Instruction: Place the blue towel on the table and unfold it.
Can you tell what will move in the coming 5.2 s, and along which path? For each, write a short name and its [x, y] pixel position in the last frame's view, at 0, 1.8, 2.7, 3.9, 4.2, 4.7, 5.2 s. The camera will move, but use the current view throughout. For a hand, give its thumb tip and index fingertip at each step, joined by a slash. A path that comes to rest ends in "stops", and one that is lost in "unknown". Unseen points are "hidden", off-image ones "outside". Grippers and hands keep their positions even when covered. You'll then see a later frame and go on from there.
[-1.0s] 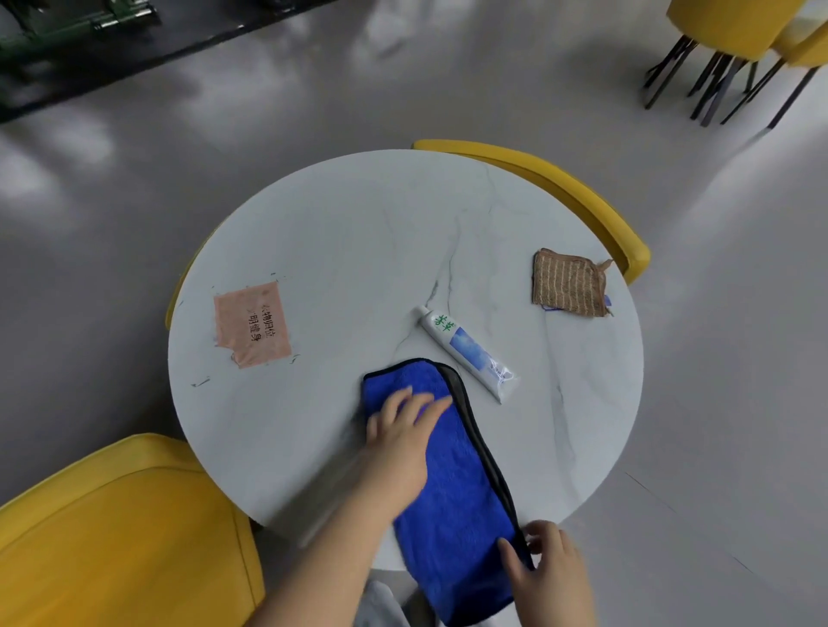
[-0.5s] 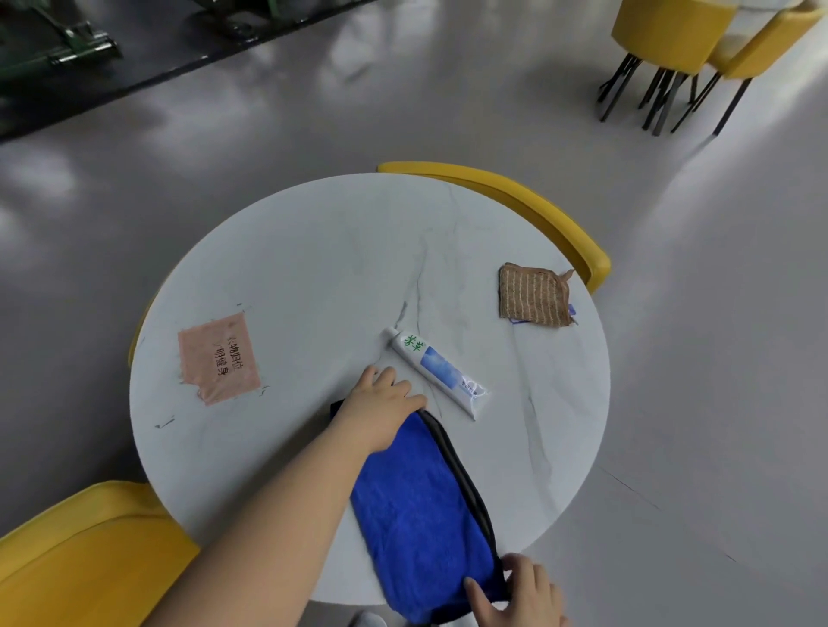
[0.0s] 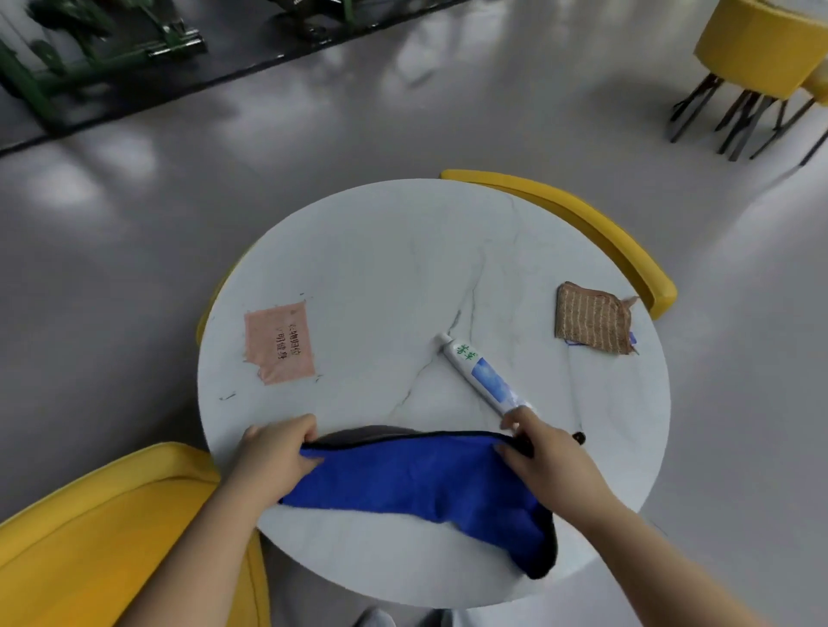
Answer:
blue towel with gray underside: [427, 476] [398, 553] [386, 424] [401, 407] [402, 408] [402, 406] [378, 417]
left hand: [324, 453]/[309, 448] [244, 591]/[270, 553] [277, 532]/[296, 507] [289, 377]/[288, 367] [295, 393]/[285, 372] [309, 399]/[307, 385] [321, 400]/[325, 414]
right hand: [498, 445]/[505, 436] [568, 535]/[570, 537] [501, 483]/[496, 482] [480, 341]/[485, 342] [493, 358]/[520, 348] [508, 364]/[513, 364] [330, 420]/[329, 404]

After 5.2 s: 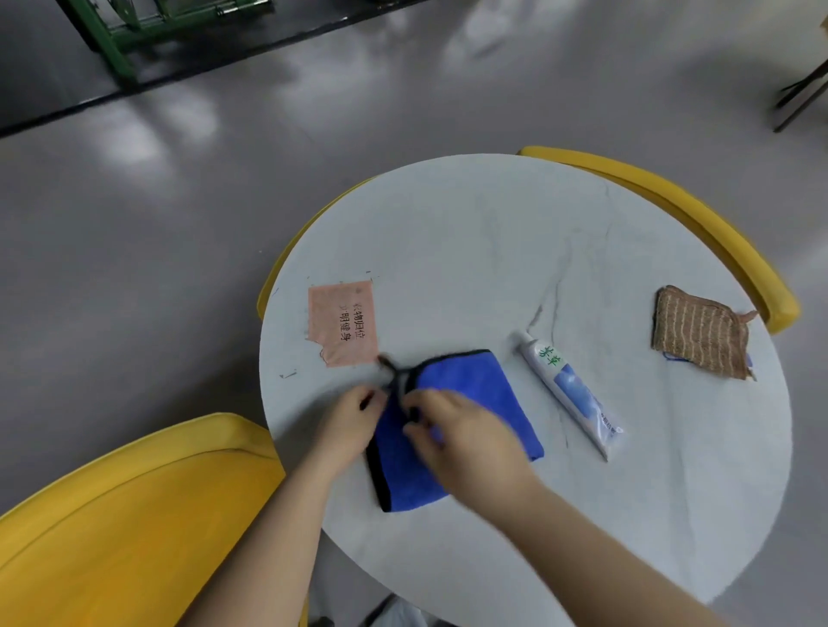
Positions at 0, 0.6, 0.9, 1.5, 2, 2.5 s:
blue towel with gray underside: [453, 420] [439, 431] [440, 429] [411, 429] [419, 424] [471, 395]
left hand: [387, 391]/[389, 406] [394, 407]/[382, 392] [367, 393]/[370, 386] [343, 386]/[343, 375] [386, 420]/[374, 385] [447, 439]/[439, 385]
right hand: [409, 422]/[406, 402] [472, 415]/[505, 386] [497, 427]/[510, 426] [406, 492]/[389, 462] [424, 497]/[414, 466] [525, 443]/[505, 419]

